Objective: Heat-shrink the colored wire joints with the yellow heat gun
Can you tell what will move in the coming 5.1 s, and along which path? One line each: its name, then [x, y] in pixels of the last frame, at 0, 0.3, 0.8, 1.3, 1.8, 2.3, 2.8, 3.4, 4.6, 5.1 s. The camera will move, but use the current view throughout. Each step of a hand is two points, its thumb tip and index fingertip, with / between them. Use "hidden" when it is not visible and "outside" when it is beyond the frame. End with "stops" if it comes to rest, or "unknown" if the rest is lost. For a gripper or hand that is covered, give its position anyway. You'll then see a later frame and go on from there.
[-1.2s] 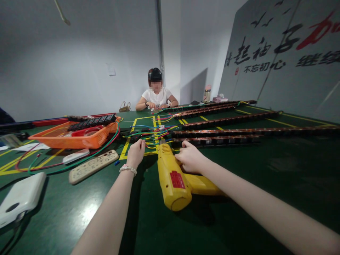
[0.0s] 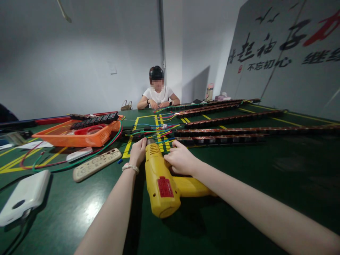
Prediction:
yellow heat gun: [162, 184] [171, 181] [192, 173] [194, 174] [178, 178] [174, 187] [195, 193] [194, 193] [178, 182] [161, 183]
bunch of colored wire leads: [156, 141] [152, 145] [157, 144] [157, 144] [155, 143] [154, 144] [160, 145] [161, 146] [156, 144] [159, 142]
left hand: [146, 138]/[147, 147] [147, 139]/[147, 148] [148, 140]/[147, 148] [148, 140]/[147, 148] [148, 140]/[147, 148] [149, 143]/[147, 150] [154, 146]/[152, 149] [155, 147]/[154, 149] [149, 140]/[148, 148] [149, 140]/[147, 148]
right hand: [171, 165]/[170, 162] [179, 164]/[178, 162] [198, 158]/[198, 159] [201, 158]/[200, 160] [185, 162]/[184, 160] [182, 167]/[180, 166] [199, 170]/[198, 171] [199, 171]/[198, 170] [186, 164]/[184, 162] [169, 165]/[169, 162]

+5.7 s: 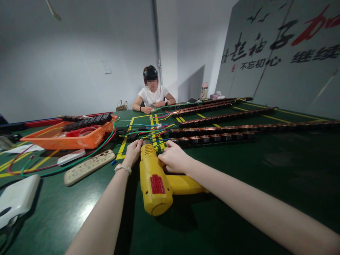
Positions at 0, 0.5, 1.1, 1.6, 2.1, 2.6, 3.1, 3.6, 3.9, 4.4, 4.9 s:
yellow heat gun: [156, 182] [156, 182] [176, 176] [188, 173] [188, 173] [174, 177] [159, 181] [152, 182] [152, 182] [152, 182] [173, 177]
right hand: [165, 164]/[164, 162] [166, 164]/[164, 162] [184, 160]/[183, 159] [193, 160]/[191, 158] [193, 160]/[191, 159] [181, 164]/[181, 161] [167, 167]/[167, 164] [162, 168]/[162, 165] [163, 167]/[163, 165] [163, 167]/[163, 165] [182, 164]/[182, 162]

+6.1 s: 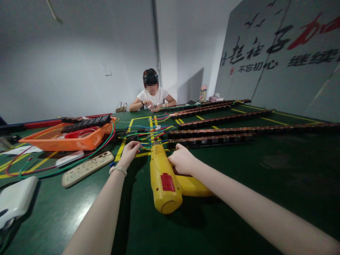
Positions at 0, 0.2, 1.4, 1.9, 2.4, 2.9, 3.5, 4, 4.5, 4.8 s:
yellow heat gun: [165, 181] [158, 180] [161, 177] [187, 173] [191, 185] [188, 190] [188, 191] [188, 194] [179, 191] [177, 190]
long black track with copper rails: [245, 130] [245, 130] [245, 130] [245, 130] [245, 130] [245, 130] [245, 130] [253, 132] [268, 131] [271, 126]
bunch of colored wire leads: [148, 146] [146, 145] [147, 144] [152, 145] [152, 146] [152, 145] [154, 145] stops
left hand: [143, 144]/[141, 145] [143, 144]/[141, 145] [143, 144]/[141, 145] [143, 145]/[141, 146] [142, 148]/[142, 148] [141, 149]/[142, 149] [141, 148]/[142, 148] [179, 136]/[176, 132] [184, 133]/[178, 131] [188, 127]/[181, 125]
right hand: [174, 168]/[174, 165] [168, 167]/[168, 164] [170, 166]/[170, 164] [193, 161]/[193, 160] [196, 168]/[194, 168] [194, 172]/[192, 169] [193, 172]/[191, 169] [193, 174]/[191, 170] [190, 181]/[189, 178] [188, 180]/[188, 178]

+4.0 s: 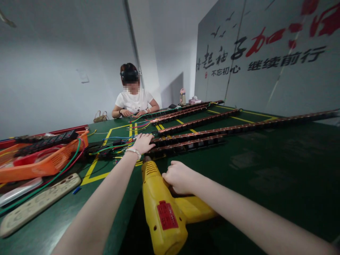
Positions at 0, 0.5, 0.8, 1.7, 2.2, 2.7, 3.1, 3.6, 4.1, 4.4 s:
yellow heat gun: [164, 210] [153, 208] [151, 208] [136, 227] [139, 230] [153, 250] [160, 246] [159, 248] [163, 242] [162, 242]
long black track with copper rails: [223, 132] [234, 130] [232, 127] [237, 140] [237, 138] [203, 145] stops
black connector block with wires: hidden hidden hidden hidden hidden [103, 154] [111, 152] [104, 155] [102, 156] [89, 166]
left hand: [156, 144]/[154, 140] [160, 140]/[155, 139] [160, 136]/[155, 133] [169, 162]/[161, 160] [162, 153]/[157, 151] [107, 158]/[104, 154] [116, 157]/[113, 146] [104, 159]/[108, 150] [108, 160]/[104, 155] [92, 172]/[90, 157]
right hand: [169, 185]/[167, 181] [165, 194]/[164, 190] [163, 193]/[163, 191] [156, 225]/[155, 220] [158, 224]/[157, 218] [161, 219]/[157, 212] [163, 215]/[159, 209] [163, 215]/[158, 209] [163, 213]/[150, 201] [161, 210]/[132, 185]

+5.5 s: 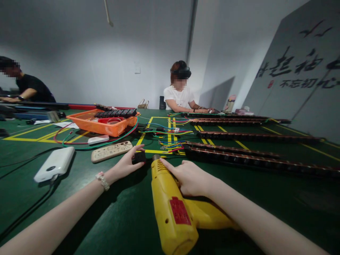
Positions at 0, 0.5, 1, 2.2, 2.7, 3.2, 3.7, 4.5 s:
yellow heat gun: [173, 207] [175, 208] [180, 203] [199, 187] [177, 199] [186, 166] [193, 162] [203, 157]
left hand: [144, 162]/[145, 146] [146, 163]/[146, 152] [145, 162]/[146, 151] [146, 162]/[145, 147] [147, 163]/[146, 154] stops
right hand: [180, 188]/[161, 157] [175, 249]/[171, 186] [195, 254]/[171, 181] [206, 210]/[191, 160] [190, 241]/[170, 169] [199, 164]/[181, 170] unknown

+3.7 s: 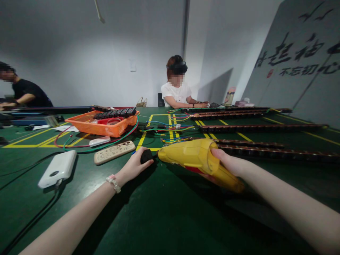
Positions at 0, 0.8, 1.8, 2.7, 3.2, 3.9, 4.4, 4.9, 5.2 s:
yellow heat gun: [198, 158] [208, 152] [192, 153] [200, 152] [187, 152] [180, 150] [175, 164] [178, 160] [187, 150]
black connector block with wires: [147, 156] [147, 157] [147, 157] [144, 158] [141, 155] [137, 155] stops
left hand: [152, 161]/[150, 152] [154, 162]/[151, 153] [154, 161]/[151, 154] [151, 162]/[146, 156] [147, 160]/[142, 152] [144, 160]/[140, 153] stops

